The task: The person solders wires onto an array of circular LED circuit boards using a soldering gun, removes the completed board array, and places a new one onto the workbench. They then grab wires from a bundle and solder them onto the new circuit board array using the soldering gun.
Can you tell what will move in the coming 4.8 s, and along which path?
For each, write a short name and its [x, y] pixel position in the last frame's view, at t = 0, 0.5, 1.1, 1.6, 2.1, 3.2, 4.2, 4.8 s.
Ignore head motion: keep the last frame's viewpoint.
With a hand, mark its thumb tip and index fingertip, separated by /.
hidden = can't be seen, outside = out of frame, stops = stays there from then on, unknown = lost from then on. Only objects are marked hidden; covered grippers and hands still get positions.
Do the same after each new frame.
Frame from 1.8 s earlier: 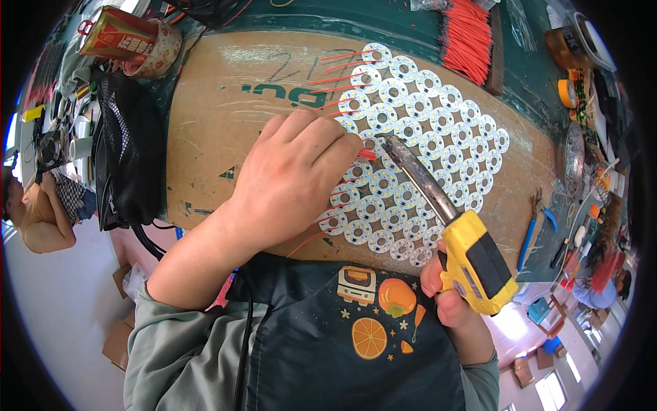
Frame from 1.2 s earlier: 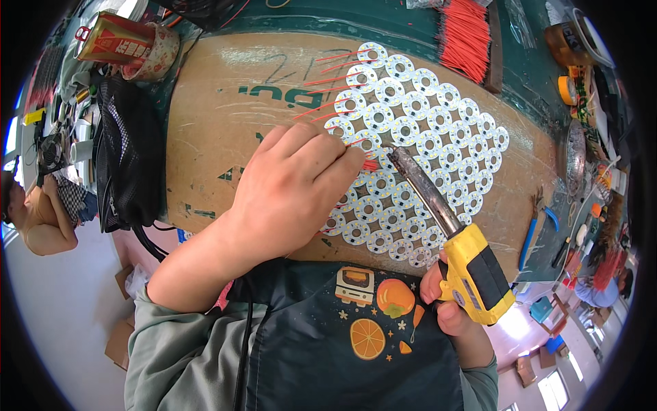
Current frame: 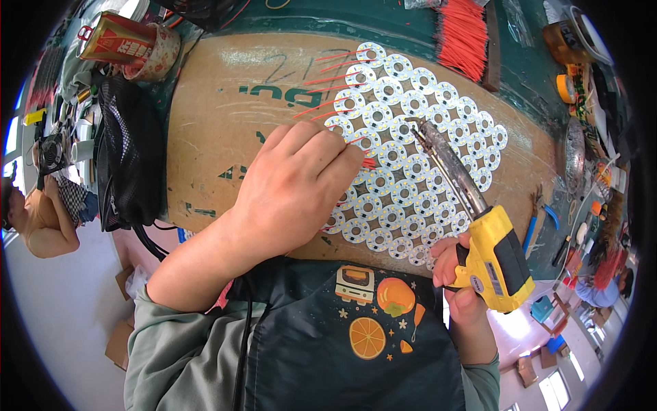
yellow soldering gun: [492, 228] [488, 231] [469, 213] [469, 211] [479, 225] [475, 227] [466, 206] [462, 206]
small handful of red wires: [368, 162] [375, 133] [379, 132] [378, 132] [379, 136] hidden [378, 136] [378, 137]
left hand: [329, 173]/[354, 154] [344, 138]/[362, 125] stops
right hand: [463, 304]/[456, 227] [457, 314]/[453, 226] [439, 293]/[438, 235] [441, 287]/[441, 235] [448, 299]/[443, 233] [450, 301]/[442, 239] [442, 282]/[440, 230] [438, 280]/[438, 231]

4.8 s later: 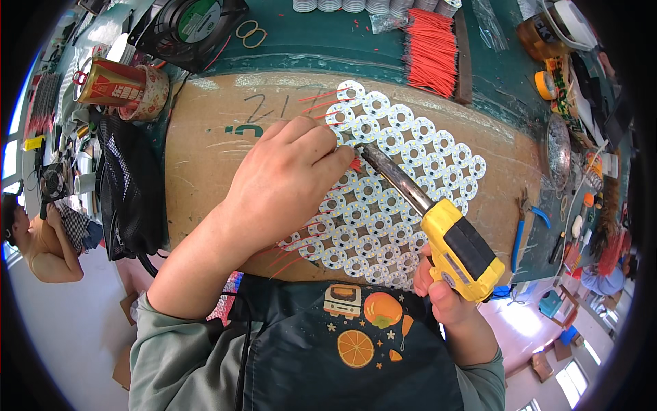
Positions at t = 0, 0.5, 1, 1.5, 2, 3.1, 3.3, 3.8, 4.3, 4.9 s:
yellow soldering gun: [443, 220] [473, 212] [454, 198] [451, 198] [462, 213] [457, 215] [457, 214] [505, 198] [524, 168] [474, 172]
small handful of red wires: [355, 164] [355, 155] [363, 133] [363, 134] [363, 136] [368, 148] [368, 149] [367, 148] [366, 144] [375, 113]
left hand: [320, 175]/[345, 154] [326, 163]/[349, 145] [332, 144]/[354, 129] [334, 145]/[353, 130] [334, 146]/[354, 128] [338, 158]/[359, 137] [339, 158]/[360, 138] [339, 157]/[360, 140] [343, 147]/[357, 133] [359, 112]/[364, 106]
right hand: [423, 292]/[423, 245] [450, 292]/[447, 226] [434, 273]/[433, 216] [430, 272]/[431, 228] [431, 292]/[436, 243] [436, 288]/[430, 254] [429, 287]/[431, 246] [475, 269]/[478, 209] [498, 222]/[505, 183] [454, 253]/[452, 194]

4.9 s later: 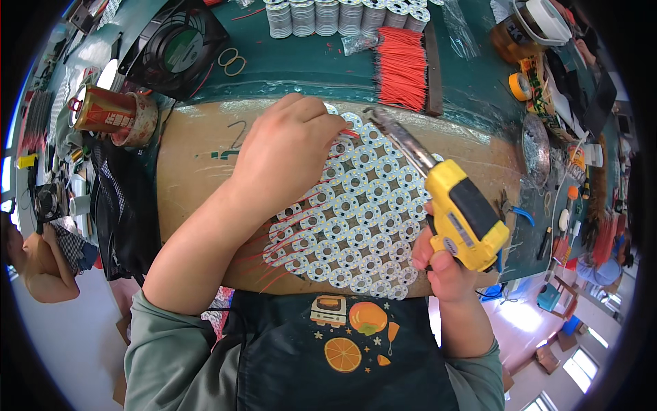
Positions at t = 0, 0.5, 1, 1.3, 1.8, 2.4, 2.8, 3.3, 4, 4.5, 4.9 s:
yellow soldering gun: [447, 180] [435, 182] [435, 180] [442, 182] [448, 194] [441, 195] [440, 194] [445, 195] [500, 175] [465, 191] [453, 196]
small handful of red wires: [349, 133] [349, 131] [348, 131] [349, 130] [354, 140] [354, 144] [353, 144] [353, 143] [362, 110] [360, 129] [367, 135]
left hand: [334, 133]/[339, 126] [331, 132]/[337, 124] [330, 133]/[337, 124] [330, 133]/[337, 124] [329, 144]/[343, 131] [335, 145]/[344, 137] [335, 146]/[343, 137] [335, 144]/[343, 135] [343, 124]/[349, 113] [342, 133]/[349, 124] [351, 138]/[356, 131]
right hand: [431, 258]/[428, 203] [423, 255]/[418, 219] [420, 251]/[419, 216] [425, 255]/[420, 206] [433, 267]/[422, 215] [423, 264]/[422, 225] [421, 265]/[421, 226] [430, 266]/[423, 221] [515, 221]/[472, 196] [456, 261]/[439, 210] [436, 264]/[432, 218]

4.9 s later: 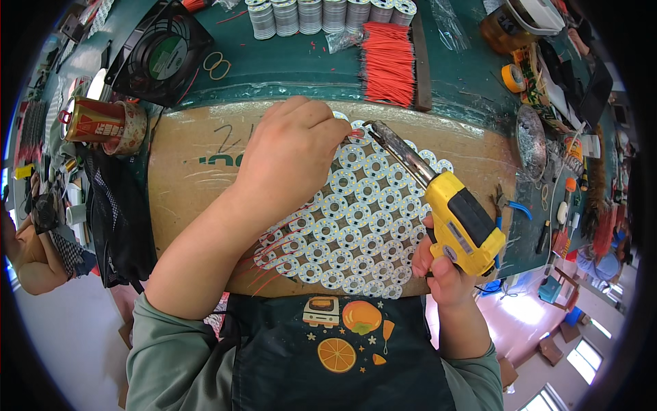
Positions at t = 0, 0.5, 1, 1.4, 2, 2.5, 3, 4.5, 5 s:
yellow soldering gun: [446, 192] [444, 191] [446, 190] [455, 197] [450, 204] [448, 202] [458, 214] [448, 229] [440, 232]
small handful of red wires: [354, 134] [355, 133] [356, 132] [357, 133] [363, 142] [363, 143] [355, 150] [351, 166] [351, 170]
left hand: [338, 137]/[343, 130] [336, 138]/[344, 130] [337, 141]/[344, 130] [340, 138]/[345, 130] [337, 154]/[352, 141] [337, 156]/[353, 142] [335, 154]/[346, 145] [334, 172]/[344, 163] [330, 180]/[345, 170]
right hand: [429, 264]/[425, 216] [431, 261]/[425, 220] [429, 259]/[423, 219] [443, 269]/[430, 215] [436, 271]/[425, 229] [434, 271]/[426, 232] [446, 294]/[427, 244] [429, 301]/[421, 243] [420, 296]/[415, 257]

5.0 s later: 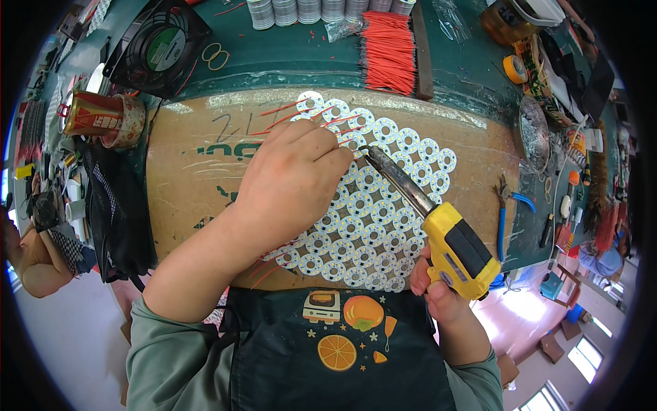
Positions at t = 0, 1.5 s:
yellow soldering gun: [443, 223] [430, 235]
small handful of red wires: [352, 158] [340, 166]
left hand: [331, 169]/[346, 159] [319, 182]/[332, 171]
right hand: [423, 289]/[418, 249] [410, 302]/[409, 261]

